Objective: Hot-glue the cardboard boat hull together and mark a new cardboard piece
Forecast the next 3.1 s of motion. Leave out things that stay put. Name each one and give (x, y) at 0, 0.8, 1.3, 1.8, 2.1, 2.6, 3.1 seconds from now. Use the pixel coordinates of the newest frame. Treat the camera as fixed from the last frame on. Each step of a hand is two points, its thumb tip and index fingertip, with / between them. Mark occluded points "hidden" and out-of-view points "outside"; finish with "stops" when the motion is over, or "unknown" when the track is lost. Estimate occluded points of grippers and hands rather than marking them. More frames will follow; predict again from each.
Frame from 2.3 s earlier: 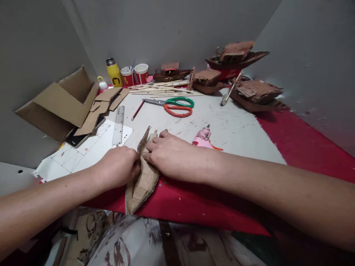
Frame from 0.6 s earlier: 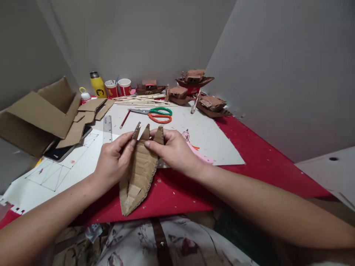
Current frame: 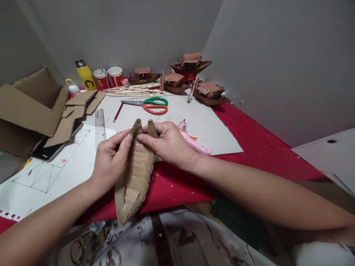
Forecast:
cardboard boat hull: (136, 171) (136, 172) (136, 171) (131, 170) (124, 173) (96, 165) (100, 163)
pink hot glue gun: (190, 140) (190, 140) (190, 140) (184, 139) (187, 136) (214, 124) (179, 125)
left hand: (135, 135)/(139, 130) (134, 133)/(138, 132) (133, 133)/(136, 127) (126, 131)/(131, 132) (132, 133)/(134, 136) (122, 138)/(137, 137) (123, 137)/(130, 143)
right hand: (139, 137)/(142, 144) (139, 134)/(149, 142) (134, 133)/(145, 142) (192, 146)/(193, 132) (195, 143)/(190, 135) (195, 139)/(175, 134) (168, 141)/(145, 129)

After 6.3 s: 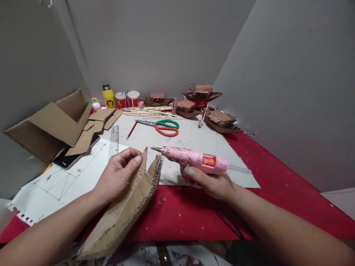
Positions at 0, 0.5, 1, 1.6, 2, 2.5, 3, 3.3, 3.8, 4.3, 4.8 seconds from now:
cardboard boat hull: (126, 207) (126, 209) (127, 212) (133, 203) (132, 196) (138, 206) (140, 205) (142, 208) (145, 210) stops
pink hot glue gun: (193, 163) (193, 164) (192, 167) (182, 159) (188, 164) stops
left hand: (145, 156)/(144, 161) (145, 158)/(142, 166) (144, 159)/(141, 167) (132, 154)/(134, 160) (125, 150)/(127, 154) (134, 163)/(136, 163) (137, 163)/(141, 162) (138, 163)/(142, 161) (139, 163)/(143, 159) (140, 164)/(142, 156) (138, 163)/(140, 159)

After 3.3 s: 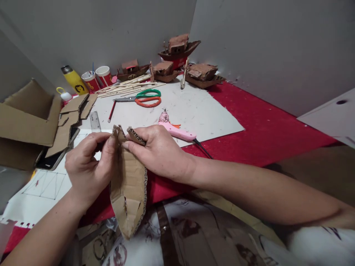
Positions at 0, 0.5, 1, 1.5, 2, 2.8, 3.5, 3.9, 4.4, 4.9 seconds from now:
cardboard boat hull: (128, 183) (131, 184) (131, 184) (132, 186) (133, 190) (136, 189) (135, 186) (138, 187) (139, 186) (141, 188)
left hand: (113, 142)/(118, 139) (115, 142)/(117, 137) (115, 142)/(115, 134) (115, 143)/(115, 137) (113, 142)/(113, 137) (112, 142)/(113, 138) (115, 139)/(111, 136) (116, 137)/(112, 135) (117, 138)/(112, 134) (119, 136)/(113, 133)
right hand: (125, 144)/(135, 153) (126, 143)/(136, 152) (123, 140)/(137, 150) (122, 141)/(135, 150) (121, 141)/(133, 151) (120, 145)/(129, 154) (122, 139)/(126, 145) (121, 137)/(126, 146) (123, 137)/(125, 143) (125, 136)/(126, 140)

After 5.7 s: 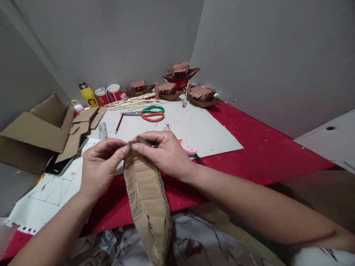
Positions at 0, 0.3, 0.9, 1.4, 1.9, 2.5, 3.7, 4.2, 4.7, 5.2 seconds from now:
cardboard boat hull: (147, 199) (143, 203) (143, 201) (146, 193) (146, 194) (146, 194) (154, 190) (158, 190) (155, 194) (151, 191)
left hand: (131, 148)/(127, 146) (127, 150)/(126, 148) (127, 154)/(131, 151) (136, 151)/(138, 146) (137, 154)/(143, 148) (133, 145)/(139, 163) (113, 134)/(111, 132) (112, 127)/(119, 154) (144, 143)/(134, 135) (148, 140)/(138, 139)
right hand: (133, 146)/(131, 153) (126, 149)/(124, 152) (128, 149)/(128, 152) (135, 138)/(135, 144) (138, 137)/(137, 143) (138, 137)/(137, 145) (148, 128)/(145, 133) (147, 126)/(147, 133) (144, 132)/(145, 143) (143, 132)/(143, 142)

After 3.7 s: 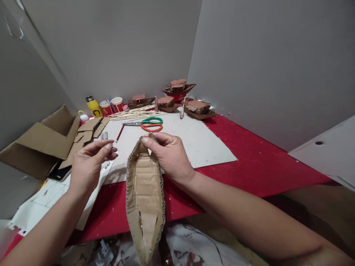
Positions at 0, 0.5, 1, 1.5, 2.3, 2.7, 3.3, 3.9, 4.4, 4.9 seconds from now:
cardboard boat hull: (145, 197) (149, 197) (147, 200) (143, 197) (139, 191) (138, 190) (137, 190) (137, 192) (140, 194) (136, 199)
left hand: (113, 144)/(112, 142) (112, 138)/(117, 162) (140, 153)/(131, 145) (142, 150)/(135, 149) (138, 151)/(136, 152) (135, 152)/(135, 151) (136, 151)/(133, 148) (137, 152)/(134, 152) (137, 154)/(131, 154) (131, 151)/(129, 154)
right hand: (142, 139)/(141, 144) (142, 138)/(142, 144) (139, 143)/(140, 152) (139, 143)/(138, 151) (139, 149)/(137, 145) (138, 148)/(137, 145) (139, 148)/(138, 146) (139, 149)/(138, 147) (138, 150)/(137, 150) (138, 150)/(135, 139)

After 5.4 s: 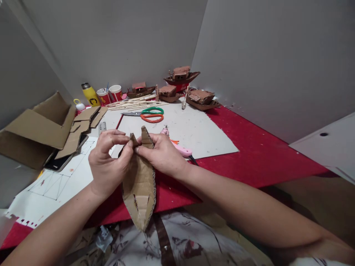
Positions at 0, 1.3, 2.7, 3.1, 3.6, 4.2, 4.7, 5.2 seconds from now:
cardboard boat hull: (139, 180) (134, 185) (139, 183) (133, 188) (136, 184) (137, 184) (135, 184) (133, 179)
left hand: (130, 143)/(129, 144) (130, 141)/(129, 140) (135, 141)/(135, 142) (135, 142)/(136, 145) (118, 129)/(114, 125) (140, 145)/(137, 138) (137, 144)/(135, 145) (134, 140)/(129, 139)
right hand: (136, 149)/(134, 150) (138, 143)/(137, 143) (137, 138)/(135, 139) (136, 141)/(136, 142) (140, 139)/(139, 143) (139, 138)/(137, 143) (135, 139)/(133, 143) (178, 144)/(180, 140)

